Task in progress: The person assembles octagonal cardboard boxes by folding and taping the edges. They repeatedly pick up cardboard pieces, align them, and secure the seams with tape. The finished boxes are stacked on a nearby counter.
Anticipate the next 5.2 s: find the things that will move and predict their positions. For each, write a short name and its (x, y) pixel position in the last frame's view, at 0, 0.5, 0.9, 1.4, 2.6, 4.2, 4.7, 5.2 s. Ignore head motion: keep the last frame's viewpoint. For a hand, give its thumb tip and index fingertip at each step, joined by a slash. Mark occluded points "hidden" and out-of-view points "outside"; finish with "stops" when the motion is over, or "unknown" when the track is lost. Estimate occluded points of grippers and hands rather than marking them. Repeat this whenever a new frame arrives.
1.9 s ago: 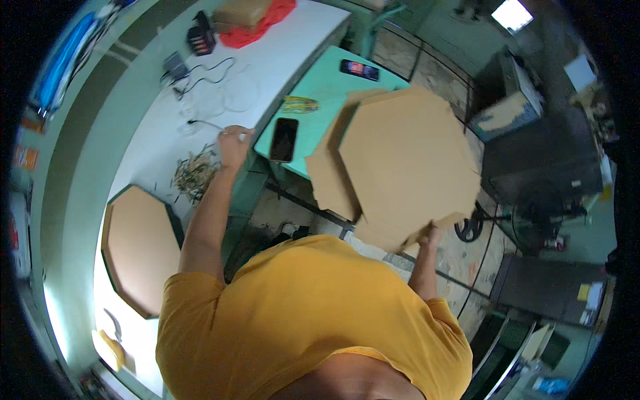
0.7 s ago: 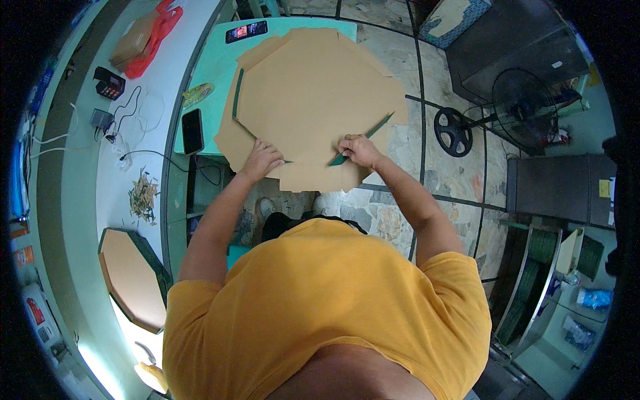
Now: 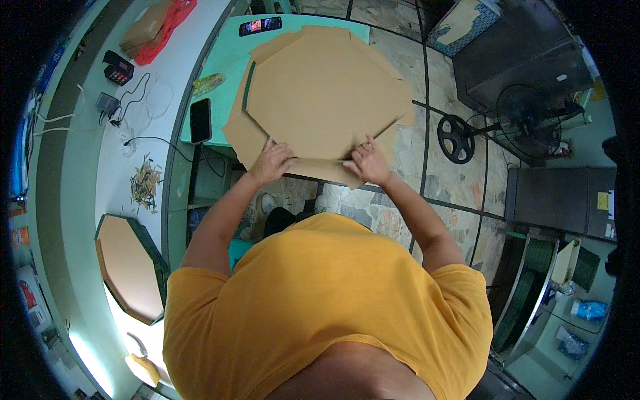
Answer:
octagonal cardboard tray with green rim: (324, 102) (322, 96) (319, 94) (311, 96) (184, 81) (162, 106) (325, 84) (321, 99)
left hand: (293, 167)/(292, 150) (297, 157)/(296, 146) (299, 162)/(297, 154) (297, 165)/(297, 163) (130, 163)/(141, 154) (118, 181)/(124, 176) (117, 132)/(111, 131) unknown
right hand: (345, 168)/(355, 155) (339, 161)/(342, 151) (339, 161)/(341, 156) (315, 174)/(317, 161) (264, 74)/(262, 75) (214, 97)/(216, 101) (360, 128)/(356, 128) (353, 155)/(351, 169)

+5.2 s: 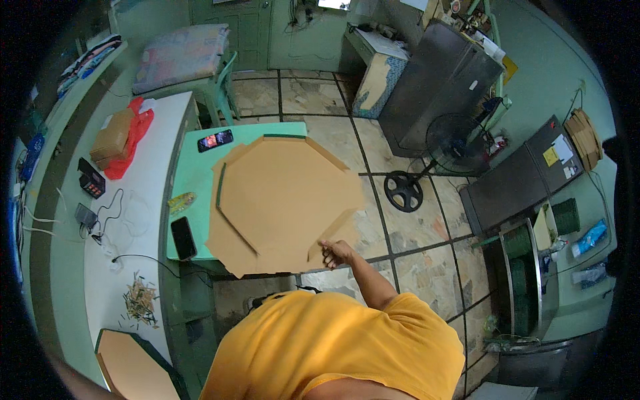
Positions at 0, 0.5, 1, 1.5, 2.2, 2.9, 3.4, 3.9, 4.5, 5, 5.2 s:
octagonal cardboard tray with green rim: (283, 202) (288, 201) (290, 201) (289, 199) (283, 196) (282, 195) (283, 194) (284, 195) (285, 195) (284, 190) (286, 188)
left hand: (161, 365)/(154, 375) (300, 333)/(327, 312) (341, 334)/(362, 309) (287, 353)/(285, 337) (265, 249)/(263, 247) (271, 259)/(267, 245) (271, 273)/(267, 245) (270, 274)/(269, 243) (269, 261)/(265, 246) (264, 237)/(263, 238) (265, 238)/(261, 238)
right hand: (323, 242)/(325, 254) (337, 236)/(337, 245) (347, 231)/(344, 239) (327, 248)/(320, 236) (318, 237)/(313, 233) (314, 267)/(315, 232) (311, 264)/(315, 234) (316, 268)/(315, 235) (312, 259)/(316, 237) (307, 234)/(307, 230) (306, 237)/(305, 235)

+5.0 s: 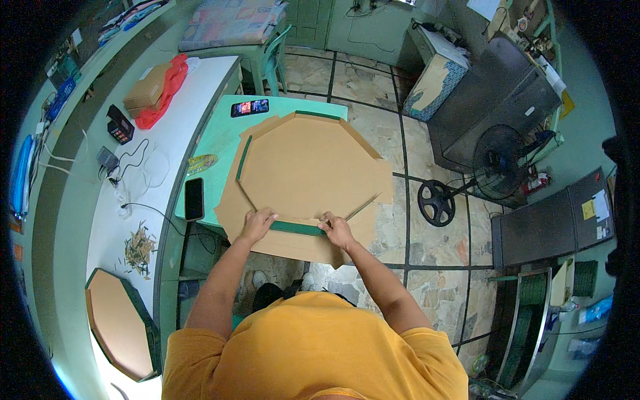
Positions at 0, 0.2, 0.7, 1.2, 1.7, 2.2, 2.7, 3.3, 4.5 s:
octagonal cardboard tray with green rim: (308, 172) (310, 171) (311, 174) (312, 175) (297, 183) (238, 143) (139, 161) (112, 166) (300, 187)
left hand: (275, 216)/(274, 217) (275, 217)/(272, 216) (279, 237)/(279, 229) (285, 236)/(277, 232) (265, 237)/(269, 236) (196, 228)/(189, 221) (127, 231)/(127, 229) (102, 232)/(102, 233) (185, 210)/(187, 206)
right hand: (321, 223)/(322, 219) (318, 227)/(319, 224) (315, 241)/(315, 236) (312, 239)/(311, 235) (312, 214)/(323, 201) (328, 156)/(331, 144) (196, 163)/(203, 150) (165, 162)/(169, 146) (342, 221)/(342, 219)

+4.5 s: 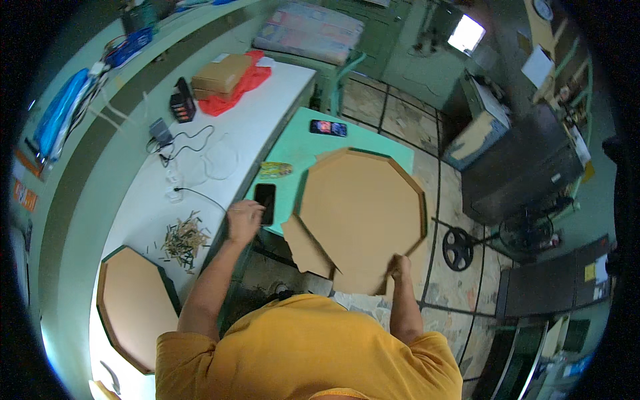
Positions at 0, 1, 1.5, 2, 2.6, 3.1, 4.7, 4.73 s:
octagonal cardboard tray with green rim: (362, 215) (375, 215) (378, 217) (375, 212) (379, 211) (388, 214) (175, 136) (176, 138)
left hand: (258, 214)/(261, 210) (330, 264)/(331, 262) (331, 281)/(333, 263) (337, 264)/(335, 256) (341, 265)/(340, 258) (332, 257)/(338, 268) (152, 212)/(150, 212) (152, 213)/(151, 212)
right hand: (395, 253)/(394, 251) (378, 269)/(382, 257) (375, 284)/(386, 259) (375, 255)/(372, 251) (368, 269)/(369, 264) (343, 273)/(345, 266) (276, 149)/(274, 135) (275, 150)/(273, 136)

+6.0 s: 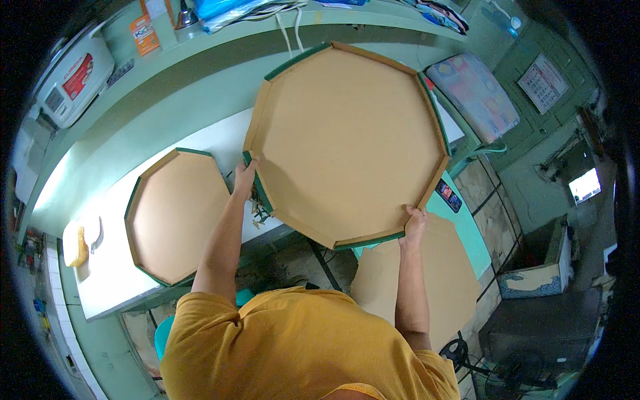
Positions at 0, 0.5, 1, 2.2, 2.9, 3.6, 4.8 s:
octagonal cardboard tray with green rim: (345, 145) (172, 184) (173, 231) (281, 354) stops
flat die-cut cardboard sheet: (418, 280) (418, 280) (418, 280) (458, 285) (503, 274) (491, 294) (419, 284)
left hand: (255, 158)/(256, 161) (143, 255)/(152, 247) (155, 254)/(148, 263) (436, 238)/(431, 231) (506, 244)/(521, 221) (468, 248)/(466, 232) (357, 287)/(372, 279)
right hand: (407, 208)/(411, 196) (374, 207)/(362, 196) (450, 282)/(443, 280) (483, 343)/(485, 340) (513, 368)/(534, 361) (509, 352)/(514, 353) (402, 345)/(404, 340)

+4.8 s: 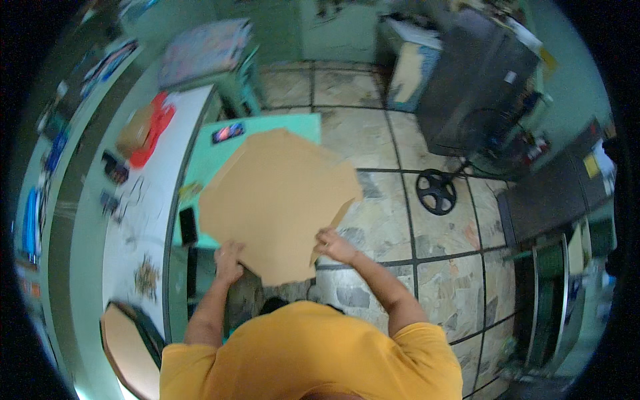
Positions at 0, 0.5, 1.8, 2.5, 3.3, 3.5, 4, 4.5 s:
flat die-cut cardboard sheet: (277, 203) (267, 197) (265, 189) (265, 188) (264, 209) (269, 216) (278, 171) (212, 163)
left hand: (238, 262)/(238, 246) (259, 257)/(258, 253) (262, 243)/(262, 239) (271, 256)/(269, 245) (274, 264)/(283, 271) (271, 272)/(272, 271) (232, 246)/(230, 244) (181, 236)/(184, 230)
right hand: (322, 253)/(318, 248) (311, 235)/(311, 233) (304, 229)/(308, 227) (306, 249)/(304, 239) (285, 275)/(284, 269) (282, 272)/(285, 262) (365, 181)/(366, 173) (304, 167)/(311, 152)

